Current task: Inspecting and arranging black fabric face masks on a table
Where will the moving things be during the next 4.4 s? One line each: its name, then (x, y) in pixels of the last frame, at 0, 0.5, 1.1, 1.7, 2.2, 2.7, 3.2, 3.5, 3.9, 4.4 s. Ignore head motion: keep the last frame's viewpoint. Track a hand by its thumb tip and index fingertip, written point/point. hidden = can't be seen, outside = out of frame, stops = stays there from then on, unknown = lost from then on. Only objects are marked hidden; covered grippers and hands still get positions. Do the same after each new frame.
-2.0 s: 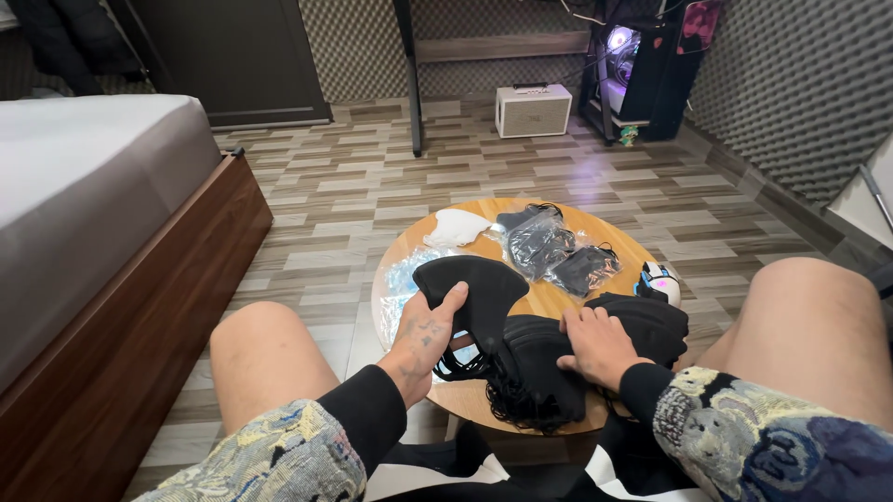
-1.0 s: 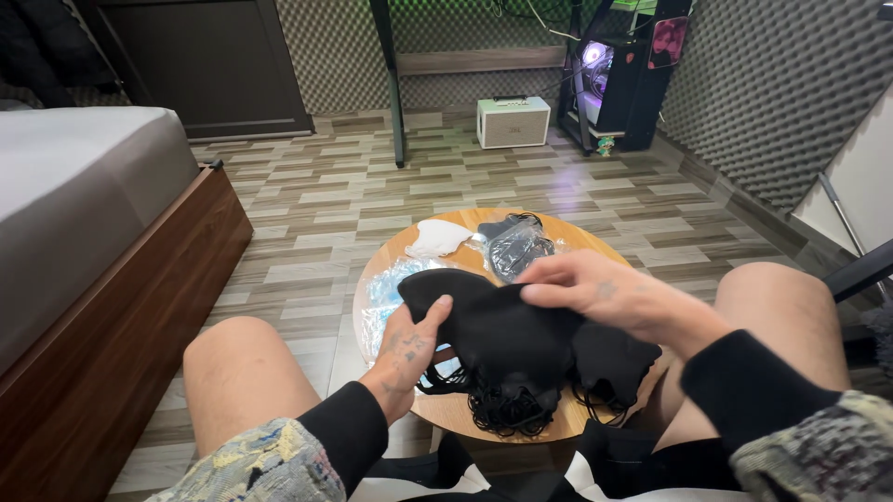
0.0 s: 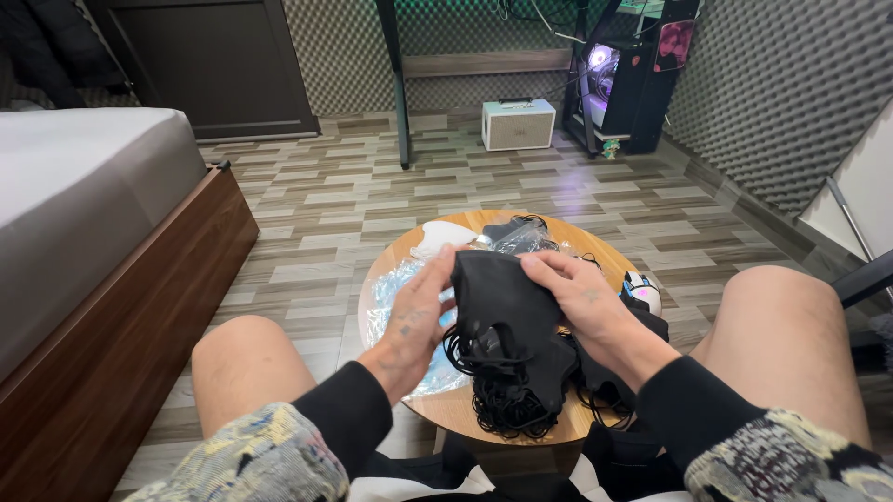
stack of black fabric masks: (500, 300) (510, 317) (537, 309) (540, 331) (522, 327) (542, 333) (508, 325) (523, 266) (531, 330) (523, 369)
clear plastic bag: hidden hidden hidden hidden hidden hidden hidden (461, 291) (507, 289) (490, 308)
left hand: (455, 240)/(475, 246) (481, 257)/(487, 262) (513, 284)/(496, 281) (391, 342)/(374, 344) (389, 367)/(361, 360) (437, 295)/(429, 298) (412, 292)/(441, 320) (402, 312)/(407, 338) (407, 261)/(446, 297) (450, 294)/(454, 292)
right hand: (524, 259)/(516, 265) (524, 283)/(511, 282) (547, 265)/(542, 275) (554, 313)/(558, 322) (533, 314)/(537, 322) (551, 314)/(549, 334) (515, 304)/(522, 323) (537, 248)/(530, 264) (540, 317)/(545, 323) (537, 366)/(531, 370)

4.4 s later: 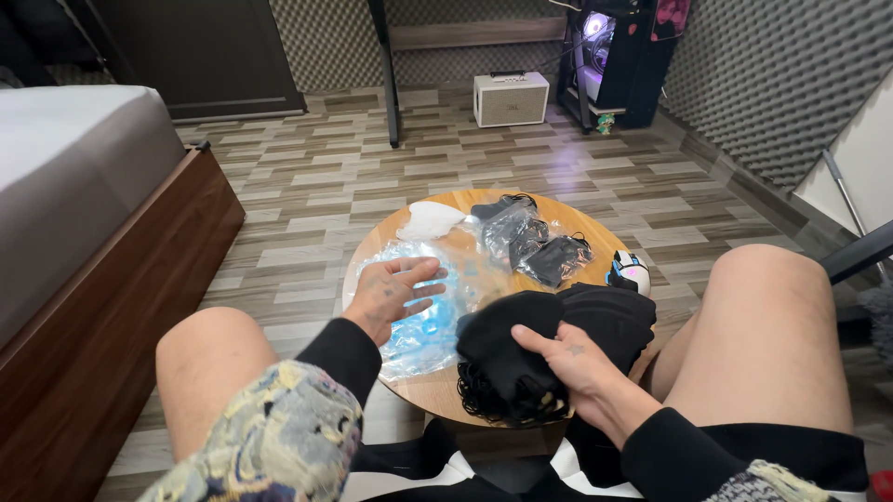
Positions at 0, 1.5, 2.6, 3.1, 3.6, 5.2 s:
stack of black fabric masks: (508, 339) (475, 333) (463, 275) (436, 260) (496, 277) hidden
clear plastic bag: (474, 279) (483, 326) (486, 274) (447, 257) (499, 263) hidden
left hand: (433, 265)/(437, 263) (472, 300)/(472, 287) (481, 276)/(466, 282) (436, 254)/(416, 263) (448, 275)/(456, 272) (382, 334)/(374, 314)
right hand: (521, 335)/(516, 339) (501, 318)/(495, 314) (483, 270)/(495, 271) (550, 295)/(542, 309) (539, 271)/(530, 272) unknown

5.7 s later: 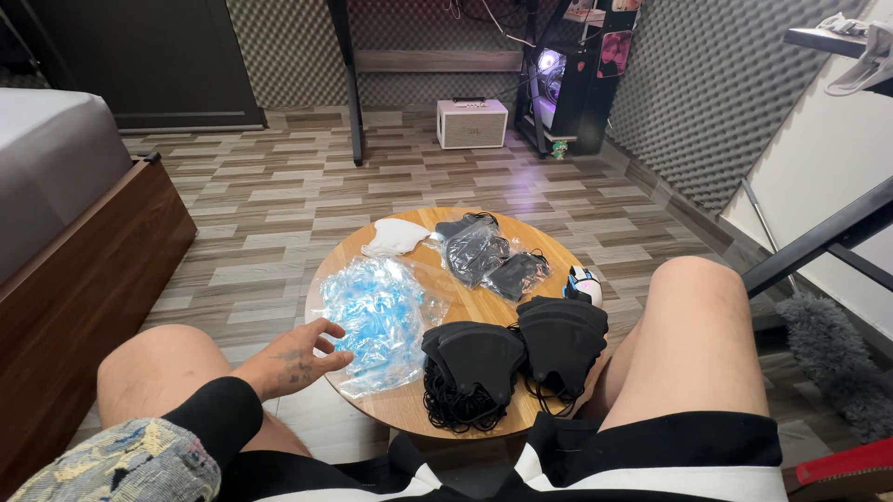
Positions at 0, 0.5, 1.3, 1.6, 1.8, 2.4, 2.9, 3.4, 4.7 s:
small stack of black fabric masks: hidden hidden hidden hidden hidden (444, 325) (417, 322) stops
black fabric face mask: hidden hidden hidden hidden hidden hidden (464, 365) (464, 365) (502, 305)
left hand: (349, 357)/(341, 337) (353, 362)/(344, 342) (375, 352)/(370, 345) (386, 351)/(381, 343) (401, 337)/(396, 331) (426, 311)/(416, 303) (403, 307)/(404, 316) stops

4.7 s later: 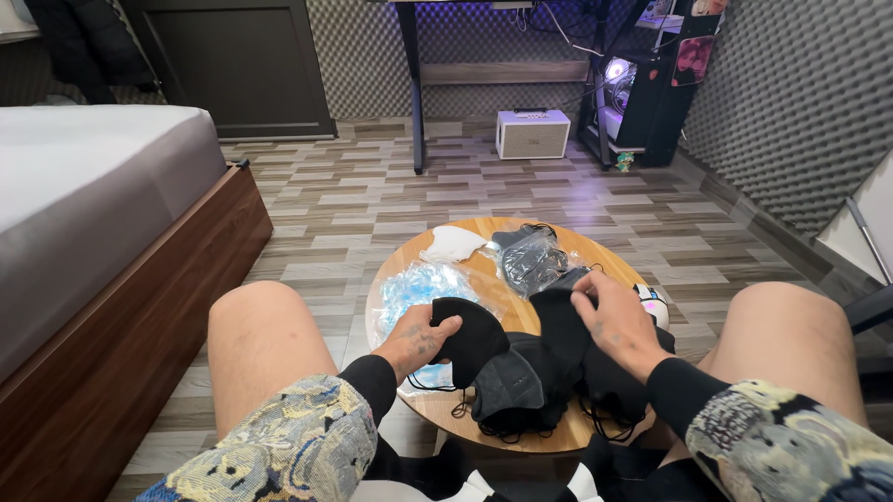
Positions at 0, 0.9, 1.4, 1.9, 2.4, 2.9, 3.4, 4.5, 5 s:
small stack of black fabric masks: (472, 335) (480, 322) (497, 319) (486, 322) (460, 311) (459, 314) (448, 312) (487, 319) (499, 321)
black fabric face mask: (561, 321) (493, 325) hidden hidden hidden hidden hidden hidden hidden
black fabric face mask: (513, 379) (513, 379) (513, 379) (513, 379) (513, 374) (512, 368) (540, 302) (496, 320) hidden
left hand: (458, 318)/(454, 323) (476, 293)/(480, 329) (466, 279)/(466, 276) (484, 309)/(482, 323) (453, 300)/(445, 308) (451, 301)/(439, 307) (436, 302)/(429, 310) (465, 289)/(478, 312) (461, 273)/(468, 275)
right hand: (574, 301)/(574, 296) (500, 300)/(503, 293) (518, 295)/(511, 286) (504, 294)/(498, 289) (527, 372)/(542, 369) (534, 359)/(540, 358) (570, 289)/(572, 288) (514, 292)/(514, 286) (518, 299)/(507, 297)

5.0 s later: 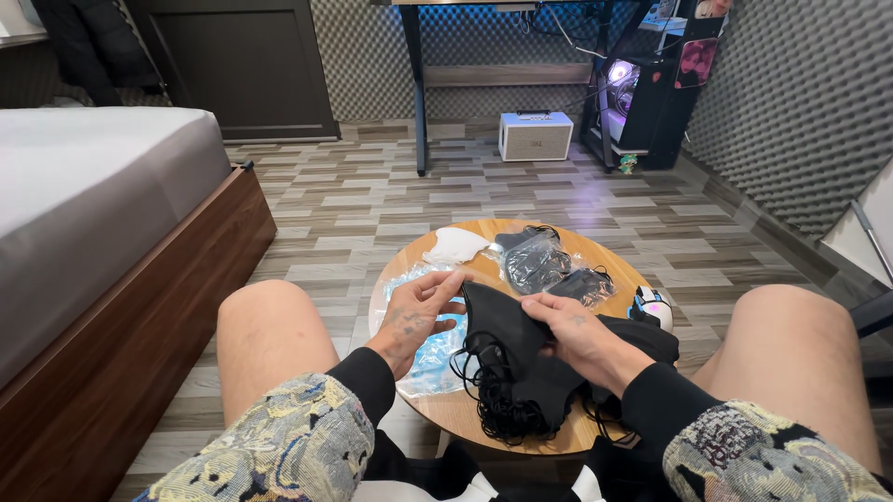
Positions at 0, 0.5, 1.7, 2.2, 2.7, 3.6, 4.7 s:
small stack of black fabric masks: (502, 322) (498, 322) (462, 307) (461, 309) (465, 307) (485, 312) (493, 310)
black fabric face mask: (539, 381) (539, 381) (539, 381) (516, 378) (545, 354) (493, 318) hidden
left hand: (464, 274)/(472, 276) (463, 269)/(473, 280) (442, 299)/(450, 308) (445, 295)/(445, 307) (452, 294)/(448, 308) (454, 261)/(478, 303) (460, 265)/(465, 269)
right hand: (522, 300)/(510, 298) (518, 304)/(506, 303) (551, 391)/(552, 355) (541, 373)/(546, 356) (556, 320)/(562, 315) (515, 293)/(516, 290) (511, 284)/(504, 305)

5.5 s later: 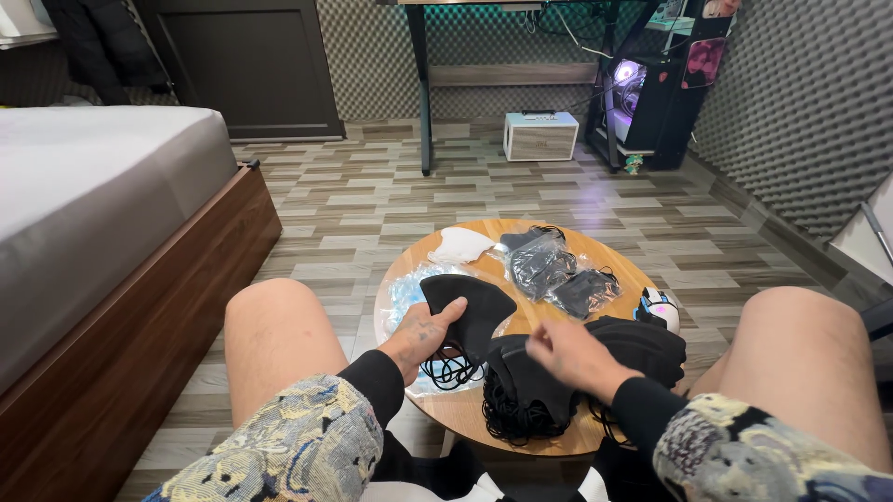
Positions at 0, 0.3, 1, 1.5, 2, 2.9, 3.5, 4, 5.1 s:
small stack of black fabric masks: (470, 307) (466, 310) (470, 312) (470, 309) (469, 307) (496, 312) (504, 314) (498, 318) (480, 307)
black fabric face mask: (533, 374) (533, 374) (533, 374) (546, 350) (501, 325) (502, 315) hidden hidden hidden
left hand: (463, 299)/(460, 324) (457, 305)/(461, 322) (460, 307)/(463, 321) (464, 300)/(460, 323) (481, 302)/(478, 325) (487, 285)/(490, 319) (467, 266)/(476, 270) (497, 303)/(496, 323) (465, 301)/(472, 310)
right hand: (530, 345)/(539, 344) (550, 389)/(551, 349) (554, 382)/(557, 351) (554, 318)/(553, 319) (510, 289)/(508, 285) (521, 274)/(520, 278) (529, 287)/(516, 291) (523, 276)/(515, 291) (561, 395)/(563, 365)

